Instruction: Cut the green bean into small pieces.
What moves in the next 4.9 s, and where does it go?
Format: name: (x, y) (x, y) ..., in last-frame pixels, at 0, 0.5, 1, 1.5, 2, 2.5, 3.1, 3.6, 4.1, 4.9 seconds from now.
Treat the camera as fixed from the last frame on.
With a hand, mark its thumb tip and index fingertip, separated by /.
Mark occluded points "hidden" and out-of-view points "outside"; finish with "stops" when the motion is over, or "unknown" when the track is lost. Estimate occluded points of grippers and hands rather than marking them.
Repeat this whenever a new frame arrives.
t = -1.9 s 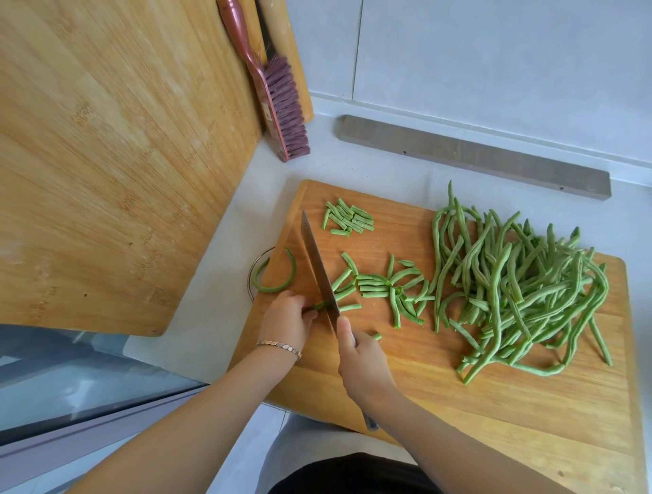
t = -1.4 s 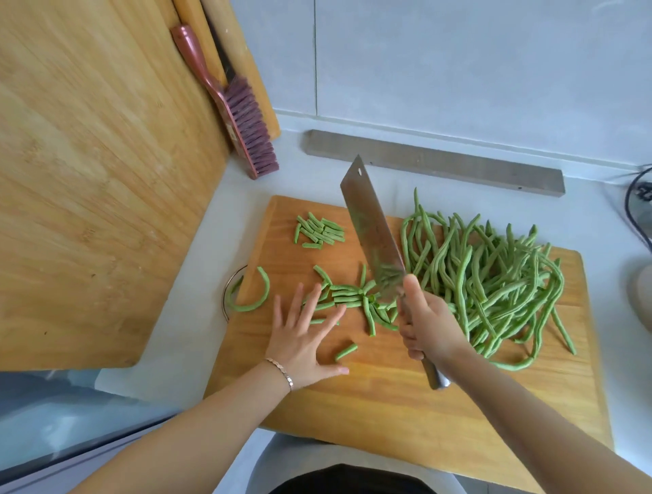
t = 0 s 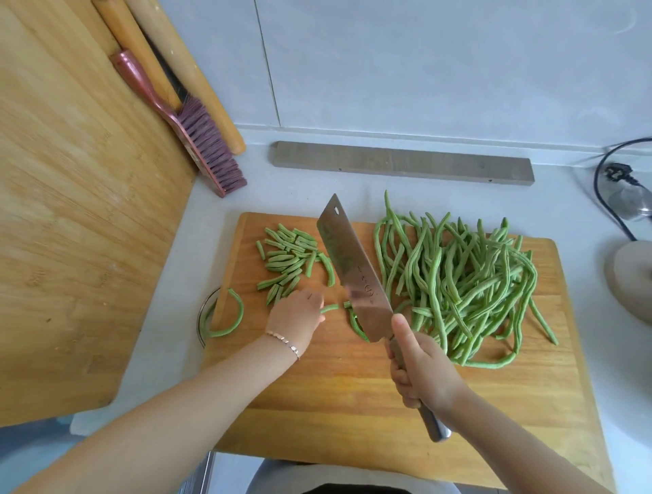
steel cleaver: (368, 300) (335, 327) (326, 320) (349, 341) (370, 292) (418, 264) (400, 266) (395, 274) (391, 274) (441, 253)
short green bean piece: (330, 308) (319, 312) (316, 307) (337, 332) (343, 321) hidden hidden hidden hidden hidden
curved green bean: (235, 321) (235, 321) (235, 321) (235, 321) (235, 321) (235, 321) (235, 321) (235, 321) (233, 292) (358, 237)
left hand: (324, 305)/(321, 293) (310, 316)/(309, 314) (310, 315)/(303, 326) (328, 333)/(325, 330) (298, 288)/(291, 274) (337, 321)/(345, 295) (337, 281)/(338, 269) (366, 308)/(351, 303) (275, 303)/(262, 306) (370, 252)/(355, 250)
right hand: (392, 312)/(394, 356) (355, 346)/(374, 382) (346, 342)/(367, 374) (373, 364)/(394, 399) (388, 308)/(395, 349) (441, 283)/(444, 330) (424, 286)/(429, 329) (418, 293)/(426, 335) (416, 290)/(422, 332) (466, 269)/(464, 315)

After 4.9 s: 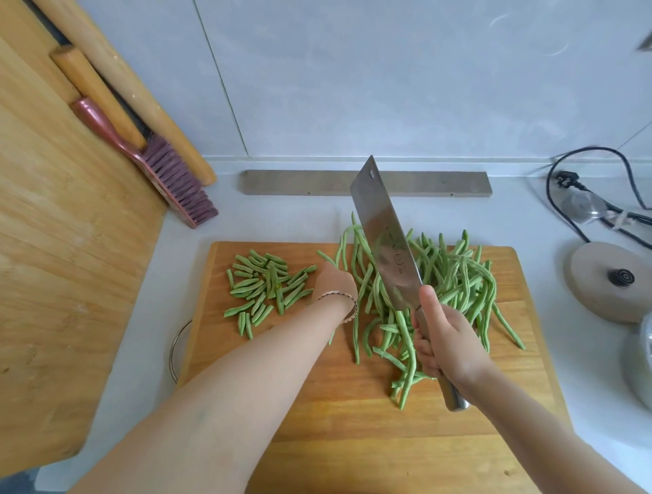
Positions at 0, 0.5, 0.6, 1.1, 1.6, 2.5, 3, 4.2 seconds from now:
steel cleaver: (396, 270) (411, 249) (409, 249) (418, 250) (408, 265) (380, 335) (365, 386) (377, 398)
bunch of long green beans: (344, 260) (357, 242) (357, 243) (355, 254) (298, 295) (287, 395) (288, 399) (257, 371)
left hand: (340, 271)/(326, 270) (359, 255)/(343, 256) (365, 260)/(343, 250) (354, 260)/(346, 270) (306, 288)/(295, 303) (286, 432)/(277, 398) (318, 417)/(303, 387) (239, 391)/(272, 376)
right hand: (419, 284)/(423, 329) (432, 265)/(430, 305) (429, 264)/(428, 304) (437, 262)/(439, 305) (430, 279)/(426, 321) (400, 349)/(409, 393) (385, 405)/(398, 446) (407, 413)/(435, 453)

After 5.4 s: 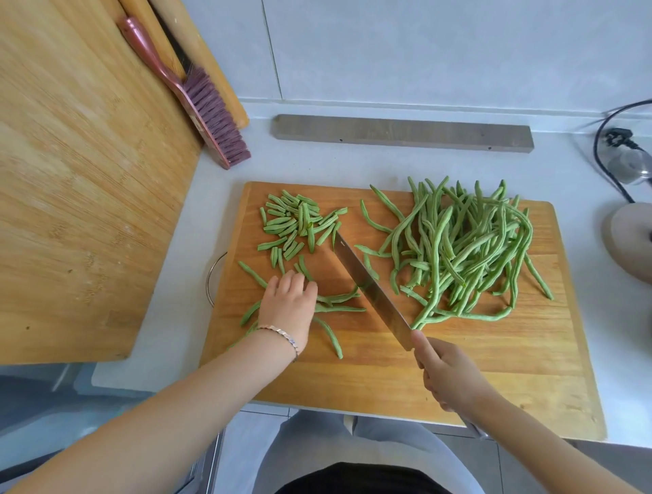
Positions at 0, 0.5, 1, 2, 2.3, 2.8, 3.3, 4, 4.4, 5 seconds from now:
steel cleaver: (388, 314) (384, 318) (375, 321) (377, 289) (367, 289) (356, 288) (365, 304) (368, 314) (366, 316) (386, 291)
bunch of long green beans: (301, 307) (303, 309) (305, 310) (327, 319) (325, 321) (314, 314) (308, 295) (325, 294) (331, 295) (343, 289)
left hand: (308, 312)/(315, 267) (315, 337)/(309, 306) (328, 301)/(324, 276) (333, 295)/(319, 302) (336, 298)/(317, 301) (334, 298)/(320, 285) (330, 307)/(306, 267) (330, 289)/(327, 277) (331, 305)/(328, 300) (346, 297)/(341, 283)
right hand: (409, 329)/(423, 366) (403, 337)/(413, 376) (398, 337)/(411, 377) (395, 320)/(393, 358) (387, 304)/(388, 347) (372, 301)/(372, 340) (388, 320)/(398, 360) (388, 326)/(401, 366) (382, 329)/(395, 368) (404, 301)/(414, 341)

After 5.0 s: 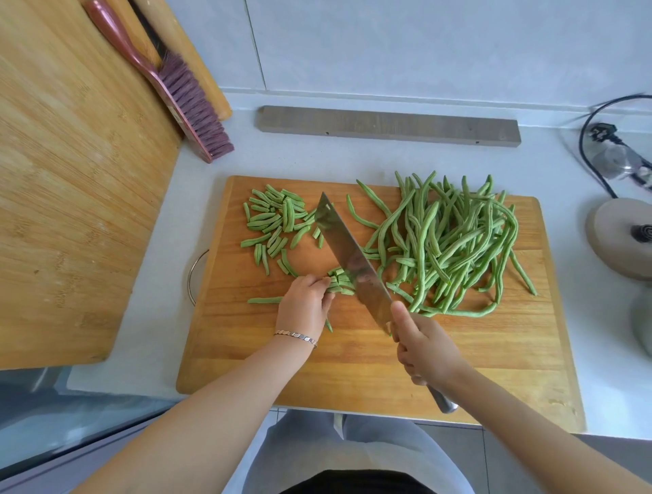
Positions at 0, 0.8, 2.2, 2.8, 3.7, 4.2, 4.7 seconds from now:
steel cleaver: (371, 290) (356, 324) (352, 325) (339, 331) (321, 322) (323, 315) (388, 250)
bunch of long green beans: (328, 287) (319, 300) (314, 302) (330, 288) (330, 288) (330, 288) (331, 263)
left hand: (332, 295)/(327, 280) (321, 311)/(308, 298) (312, 330)/(299, 306) (303, 333)/(276, 295) (283, 342)/(266, 326) (300, 346)/(293, 333) (284, 290)/(319, 266)
right hand: (389, 300)/(398, 340) (380, 339)/(401, 378) (376, 342)/(396, 379) (366, 346)/(389, 384) (347, 339)/(367, 376) (349, 333)/(367, 372) (410, 269)/(414, 310)

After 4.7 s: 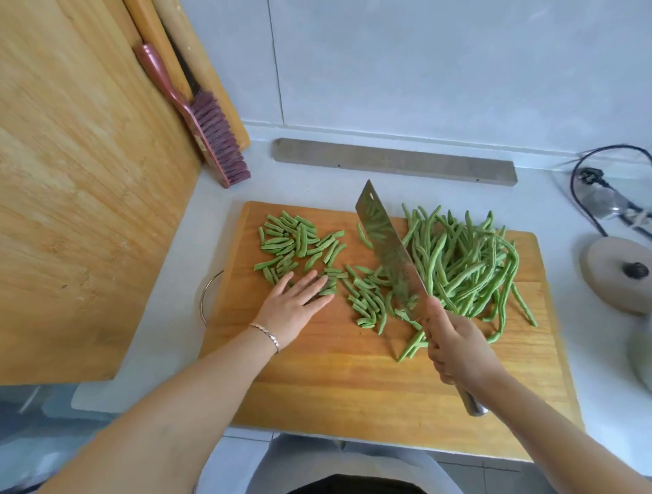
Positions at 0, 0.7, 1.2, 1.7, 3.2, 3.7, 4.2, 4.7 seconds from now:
steel cleaver: (403, 277) (428, 265) (427, 259) (427, 262) (473, 238) (472, 241) (462, 252) (402, 306)
bunch of long green beans: (344, 287) (337, 273) (335, 271) (314, 270) hidden hidden hidden hidden
handful of long green beans: hidden hidden hidden hidden (395, 235) (402, 245) (351, 260) (328, 340)
left hand: (295, 311)/(331, 289) (363, 314)/(364, 296) (372, 311)/(372, 294) (336, 303)/(340, 297) (411, 248)/(369, 231) (406, 265)/(395, 256) (345, 277)/(339, 261) (326, 342)/(317, 329)
right hand: (424, 296)/(427, 335) (451, 280)/(451, 322) (450, 274)/(445, 315) (448, 279)/(449, 318) (498, 256)/(486, 298) (493, 257)/(492, 298) (489, 270)/(484, 308) (418, 314)/(417, 350)

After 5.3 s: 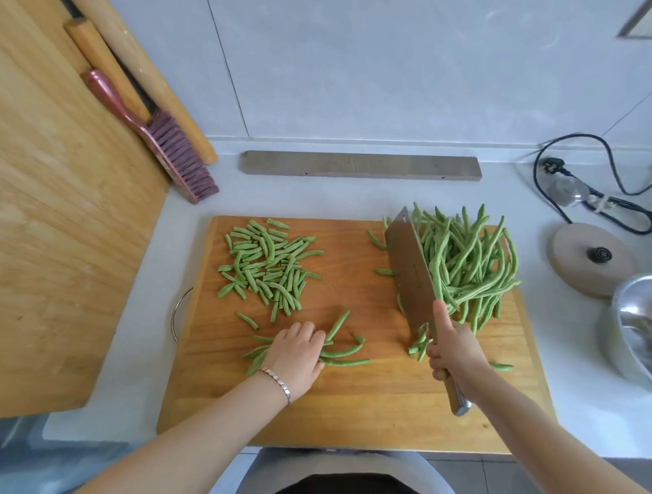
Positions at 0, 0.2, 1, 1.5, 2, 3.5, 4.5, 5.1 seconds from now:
steel cleaver: (417, 295) (418, 296) (412, 290) (406, 305) (395, 318) (384, 325) (371, 327) (385, 320)
handful of long green beans: (314, 351) (316, 344) (318, 350) (318, 350) (317, 338) (337, 318) (334, 326) (342, 312)
left hand: (325, 350)/(326, 323) (328, 342)/(329, 319) (365, 318)/(355, 304) (319, 283)/(324, 278) (335, 357)/(330, 336) (331, 345)/(332, 333) (330, 359)/(329, 338) (341, 341)/(334, 310)
right hand: (434, 298)/(428, 335) (435, 301)/(434, 340) (431, 303)/(433, 341) (425, 317)/(431, 358) (417, 334)/(425, 374) (405, 340)/(418, 381) (392, 338)/(401, 377) (408, 333)/(422, 373)

